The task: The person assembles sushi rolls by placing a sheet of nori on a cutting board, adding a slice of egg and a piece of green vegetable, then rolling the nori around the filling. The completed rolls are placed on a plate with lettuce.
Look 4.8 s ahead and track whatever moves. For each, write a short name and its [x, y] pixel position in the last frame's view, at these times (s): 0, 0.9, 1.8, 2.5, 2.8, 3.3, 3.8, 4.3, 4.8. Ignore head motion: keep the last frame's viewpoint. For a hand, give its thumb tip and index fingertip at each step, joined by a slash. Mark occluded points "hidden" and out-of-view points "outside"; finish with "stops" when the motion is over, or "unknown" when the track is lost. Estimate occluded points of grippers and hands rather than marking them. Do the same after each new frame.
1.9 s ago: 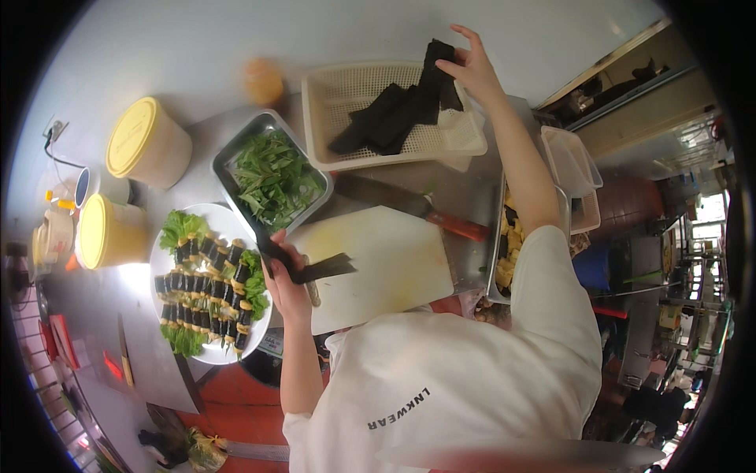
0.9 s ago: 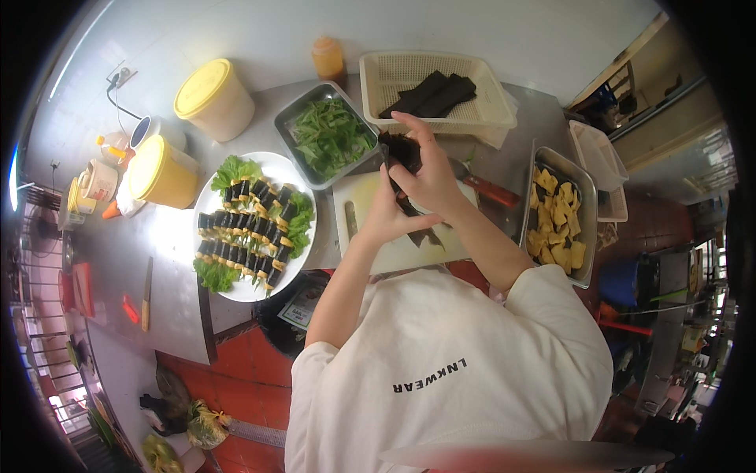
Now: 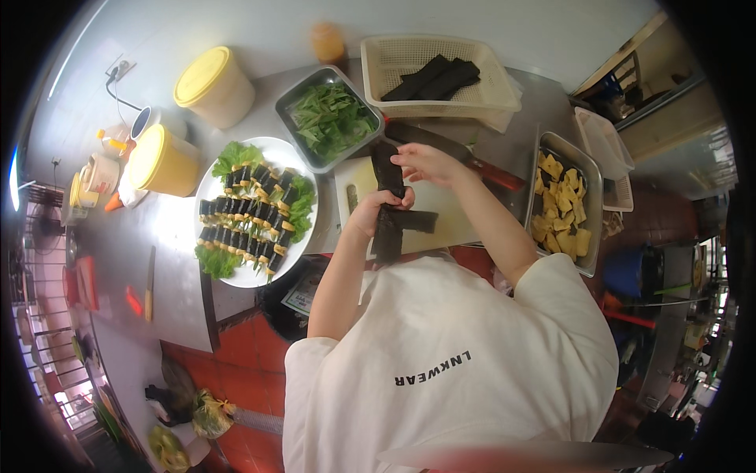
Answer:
left hand: [395, 199]/[399, 203] [403, 228]/[390, 214] [411, 238]/[412, 221] [403, 230]/[399, 189] [400, 213]/[396, 190] [406, 223]/[400, 189] unknown
right hand: [393, 161]/[391, 150] [382, 159]/[385, 152] [382, 163]/[383, 143] [385, 165]/[390, 160] [388, 161]/[389, 156] [348, 121]/[349, 118] [372, 98]/[371, 96] [572, 200]/[578, 196] [540, 205]/[549, 203]

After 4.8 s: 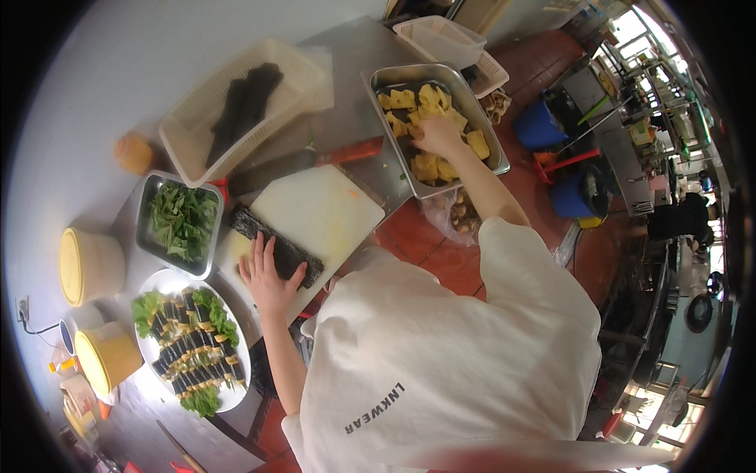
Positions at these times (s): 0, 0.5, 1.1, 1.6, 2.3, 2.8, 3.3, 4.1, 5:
yellow egg slice: [423, 132] [325, 185] [287, 252] [287, 252] [287, 252] [287, 252] [296, 254] [280, 247] [279, 240]
green vegetable piece: hidden hidden hidden [177, 195] [176, 217] [274, 248] hidden hidden hidden
left hand: [303, 265]/[271, 239] [312, 268]/[270, 235] [321, 270]/[259, 231] [319, 261]/[260, 230] [280, 257]/[239, 243] [273, 252]/[269, 239] [292, 259]/[288, 253] [294, 259]/[288, 253] [285, 249]/[277, 244]
right hand: [416, 139]/[424, 131] [343, 178]/[341, 176] [270, 224]/[263, 216] [184, 206]/[182, 202] [171, 214]/[172, 214] [280, 247]/[278, 244] [322, 251]/[310, 245] [302, 248]/[295, 243] [300, 244]/[287, 239]

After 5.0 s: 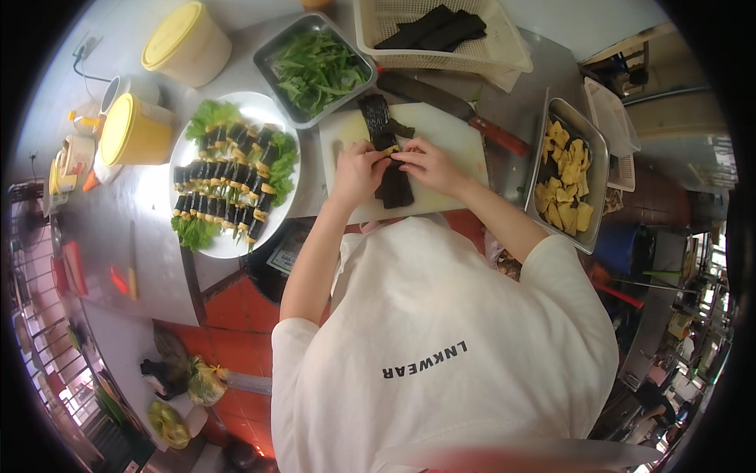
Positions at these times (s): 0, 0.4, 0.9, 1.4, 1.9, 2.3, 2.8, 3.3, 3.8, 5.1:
dark nori strip: [385, 144] [385, 144] [384, 142] [383, 136] [380, 131] [383, 128] [379, 123] [375, 126] [366, 116] [197, 151]
left hand: [386, 163]/[382, 154] [385, 168]/[383, 152] [380, 155]/[380, 143] [382, 151]/[381, 141] [386, 186]/[374, 129] [380, 149]/[381, 135] [371, 131]/[370, 123] [369, 137]/[368, 129] [364, 127]/[364, 117] [199, 156]/[194, 145]
right hand: [402, 169]/[396, 157] [396, 157]/[392, 150] [398, 156]/[390, 143] [394, 148]/[385, 139] [389, 139]/[386, 135] [388, 135]/[391, 132] [386, 131]/[380, 123] [386, 135]/[379, 129] [380, 123]/[370, 117] [396, 153]/[385, 139]

